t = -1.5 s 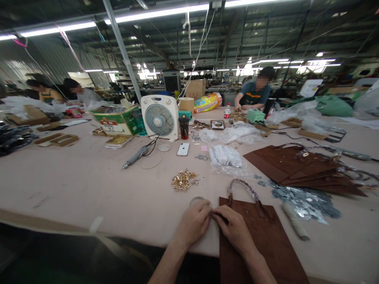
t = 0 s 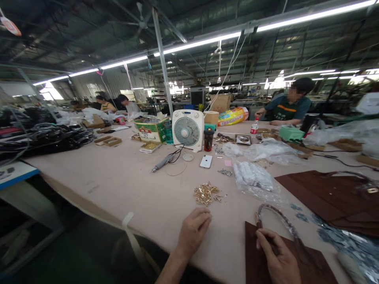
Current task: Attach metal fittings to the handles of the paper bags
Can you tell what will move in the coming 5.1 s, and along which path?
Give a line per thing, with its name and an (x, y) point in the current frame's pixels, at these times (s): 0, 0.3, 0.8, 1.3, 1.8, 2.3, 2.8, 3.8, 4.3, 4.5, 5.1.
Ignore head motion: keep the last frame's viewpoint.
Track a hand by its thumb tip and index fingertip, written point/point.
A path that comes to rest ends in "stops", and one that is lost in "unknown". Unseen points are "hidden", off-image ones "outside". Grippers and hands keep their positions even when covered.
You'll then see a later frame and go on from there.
thin white tape roll: (201, 213) (190, 209) (175, 204) (163, 199) stops
gold metal clasp fitting: hidden hidden hidden hidden (227, 195) (292, 230) (287, 231) (282, 226) (277, 224) (276, 224) (273, 225)
left hand: (208, 219)/(213, 219) (173, 197)/(177, 195) (174, 197)/(175, 185) (216, 200)/(223, 191) (224, 199)/(230, 195) (286, 233)/(295, 234) (282, 233)/(292, 231) (280, 229)/(289, 229) (276, 227)/(280, 223) (275, 228)/(277, 221) (275, 231)/(277, 223)
right hand: (259, 237)/(259, 236) (252, 236)/(251, 236) (253, 236)/(251, 237) (261, 234)/(258, 236) (268, 232)/(264, 232) (301, 238)/(293, 229) (294, 235)/(288, 227) (289, 231)/(283, 228) unknown

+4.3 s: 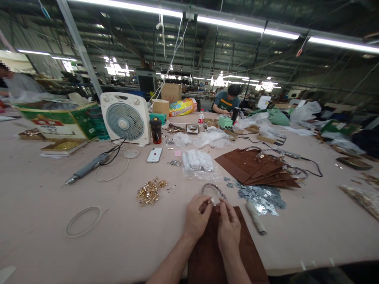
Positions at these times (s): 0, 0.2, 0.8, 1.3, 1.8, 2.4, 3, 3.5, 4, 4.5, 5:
gold metal clasp fitting: (211, 201) (211, 202) (209, 203) (210, 203) (215, 205) (218, 204) (215, 202) (217, 204) (215, 205) (215, 205) (219, 210)
left hand: (211, 204)/(213, 200) (210, 206)/(212, 198) (211, 207)/(212, 200) (210, 205)/(212, 202) (211, 208)/(216, 204) (216, 209)/(217, 202) (212, 206)/(216, 200) (214, 207)/(218, 203) (213, 206)/(215, 203) (213, 206)/(216, 202) (217, 211)/(221, 208)

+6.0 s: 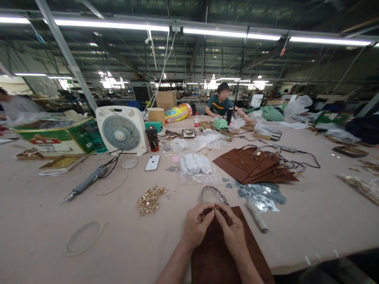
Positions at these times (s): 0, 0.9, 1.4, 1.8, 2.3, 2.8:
brown paper bag with handles: (224, 249) (224, 249) (223, 260) stops
gold metal clasp fitting: (214, 210) (221, 209) (224, 209) (224, 211) (223, 216) (222, 217)
left hand: (213, 213)/(215, 207) (201, 206)/(202, 198) (201, 209)/(193, 199) (206, 212)/(217, 215) (202, 210)/(216, 214) (202, 211)/(216, 215)

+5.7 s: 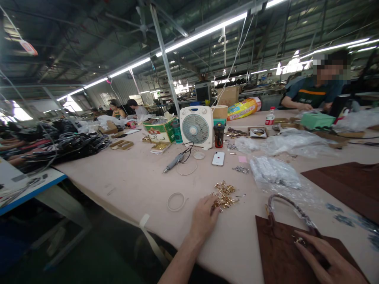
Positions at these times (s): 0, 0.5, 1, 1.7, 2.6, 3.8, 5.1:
gold metal clasp fitting: hidden hidden (301, 241) (307, 240) (304, 244) (323, 250) (304, 242)
gold T-shaped metal fitting: hidden hidden hidden (285, 225) (297, 242) (314, 251) (260, 217)
left hand: (217, 208)/(220, 198) (201, 201)/(203, 195) (214, 204)/(216, 202) (278, 218)/(283, 232) (302, 236)/(303, 245) (324, 260)/(319, 245) (268, 218)/(263, 216)

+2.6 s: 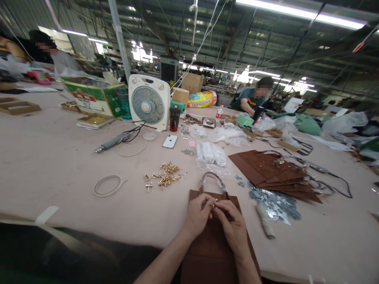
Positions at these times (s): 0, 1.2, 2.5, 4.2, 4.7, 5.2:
gold metal clasp fitting: (215, 204) (225, 206) (216, 203) hidden (202, 196) (203, 197)
gold T-shaped metal fitting: (211, 204) (220, 207) (192, 191) (176, 199) (146, 173) hidden
left hand: (215, 199)/(215, 205) (223, 212)/(223, 203) (196, 191)/(194, 190) (185, 194)/(190, 191) (146, 176)/(149, 171) (153, 177)/(154, 176)
right hand: (218, 210)/(215, 207) (227, 207)/(224, 205) (220, 206)/(219, 204) unknown

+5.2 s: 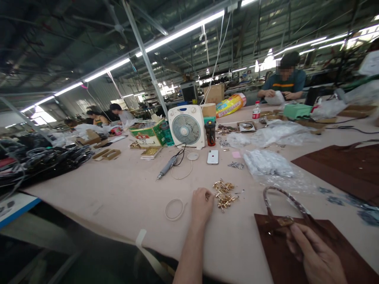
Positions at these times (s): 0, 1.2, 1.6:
gold metal clasp fitting: (285, 222) (305, 225) (303, 226)
left hand: (211, 197)/(213, 196) (300, 236)/(303, 226) (326, 256)/(324, 239)
right hand: (292, 227)/(290, 236) (308, 231)/(301, 227) (329, 248)/(318, 238)

